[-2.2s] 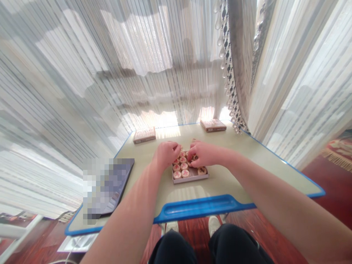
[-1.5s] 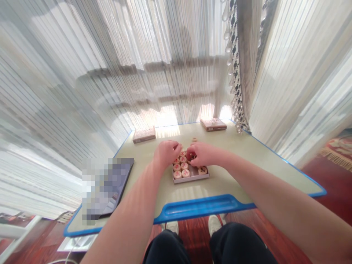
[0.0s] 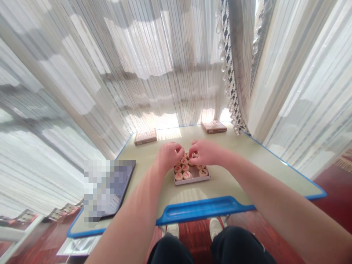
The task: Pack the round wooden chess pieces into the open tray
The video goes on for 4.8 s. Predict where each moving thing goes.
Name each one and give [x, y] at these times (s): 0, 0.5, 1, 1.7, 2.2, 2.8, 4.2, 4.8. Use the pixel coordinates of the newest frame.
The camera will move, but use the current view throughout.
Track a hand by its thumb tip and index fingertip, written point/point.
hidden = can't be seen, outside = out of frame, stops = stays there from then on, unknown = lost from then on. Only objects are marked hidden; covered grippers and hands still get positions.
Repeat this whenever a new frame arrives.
round wooden chess piece: hidden hidden hidden [202, 151] [204, 150] [195, 153] [192, 159] [191, 160]
right hand: [191, 161]/[191, 160] [193, 163]/[192, 163] [199, 147]/[197, 145] [206, 155]/[200, 151] [207, 155]/[202, 151] [192, 157]/[191, 153] [194, 163]/[189, 160] [194, 142]/[191, 136]

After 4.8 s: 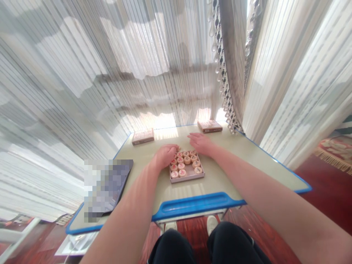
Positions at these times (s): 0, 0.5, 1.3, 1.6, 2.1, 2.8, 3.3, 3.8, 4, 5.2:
round wooden chess piece: [194, 141] [196, 141] [196, 140] [195, 142] [196, 143] [200, 137] [192, 164] stops
left hand: [173, 148]/[180, 149] [173, 148]/[180, 148] [179, 143]/[183, 149] [177, 141]/[182, 147] [170, 139]/[176, 145] [171, 140]/[176, 148] [174, 140]/[178, 148] [175, 141]/[177, 149] [177, 142]/[177, 151] [178, 143]/[176, 153]
right hand: [190, 141]/[188, 136] [194, 143]/[191, 141] [193, 144]/[193, 142] [192, 145]/[191, 140] [195, 146]/[193, 141] [198, 141]/[197, 139] [193, 172]/[189, 167] [193, 170]/[191, 170] [193, 170]/[193, 171] [193, 166]/[190, 169]

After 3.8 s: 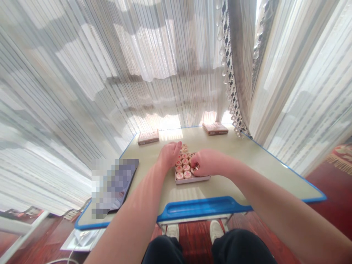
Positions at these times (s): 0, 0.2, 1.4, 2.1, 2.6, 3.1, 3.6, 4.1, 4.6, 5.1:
round wooden chess piece: [185, 150] [185, 150] hidden hidden hidden [199, 149] [200, 144] stops
right hand: [198, 171]/[196, 172] [198, 171]/[198, 173] [198, 168]/[195, 171] [194, 161]/[195, 163] [195, 145]/[186, 145] [200, 143]/[199, 147] [198, 147]/[197, 144] [200, 149]/[197, 145] [199, 149]/[198, 147] [200, 148]/[197, 144]

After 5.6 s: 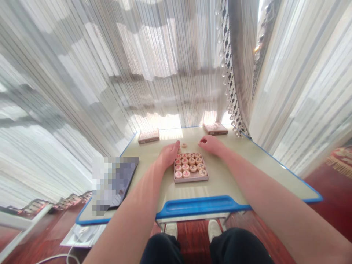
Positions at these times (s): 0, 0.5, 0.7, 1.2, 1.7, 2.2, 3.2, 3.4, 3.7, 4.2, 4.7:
round wooden chess piece: [203, 142] [203, 143] [202, 142] [199, 146] [195, 165] [195, 163] [196, 164] [195, 164] hidden hidden hidden
left hand: [178, 141]/[180, 149] [179, 141]/[181, 149] [179, 141]/[180, 149] [168, 141]/[173, 149] [163, 145]/[170, 151] [158, 142]/[168, 151] [162, 143]/[169, 153] [162, 143]/[169, 153] [169, 145]/[174, 151] [175, 146]/[179, 152] [174, 146]/[177, 153]
right hand: [199, 144]/[201, 144] [199, 145]/[201, 145] [199, 145]/[201, 145] [195, 146]/[197, 146] [193, 167]/[192, 162] [191, 168]/[190, 162] [192, 167]/[192, 165] [192, 167]/[192, 165] [199, 159]/[197, 158] [202, 155]/[199, 157] [202, 154]/[198, 157]

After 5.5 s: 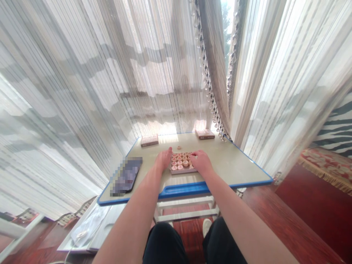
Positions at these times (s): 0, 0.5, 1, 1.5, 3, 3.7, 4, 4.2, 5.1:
round wooden chess piece: hidden [167, 154] [166, 153] [178, 155] [169, 152] hidden hidden hidden hidden
left hand: [170, 147]/[173, 154] [167, 154]/[171, 155] [169, 154]/[170, 152] [182, 158]/[181, 149] [172, 151]/[171, 148] [164, 153]/[166, 153] [165, 153]/[167, 154] stops
right hand: [193, 156]/[190, 156] [195, 155]/[192, 156] [193, 154]/[191, 155] [186, 158]/[183, 154] [186, 164]/[183, 160] [188, 169]/[183, 166] [188, 169]/[183, 166] [187, 168]/[183, 167] [191, 166]/[187, 168]

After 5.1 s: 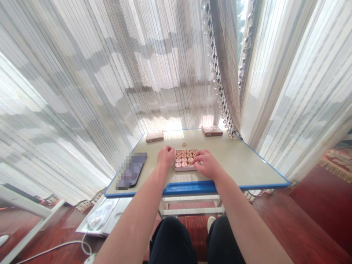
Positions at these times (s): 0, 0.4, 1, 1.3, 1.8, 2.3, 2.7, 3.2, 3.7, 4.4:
right hand: [196, 163]/[191, 165] [194, 164]/[191, 167] [193, 159]/[192, 159] [192, 159]/[192, 158] [191, 159]/[190, 157] [193, 156]/[190, 155] [192, 156]/[189, 155] [194, 155]/[190, 155] [204, 151]/[199, 150] [190, 160]/[190, 159]

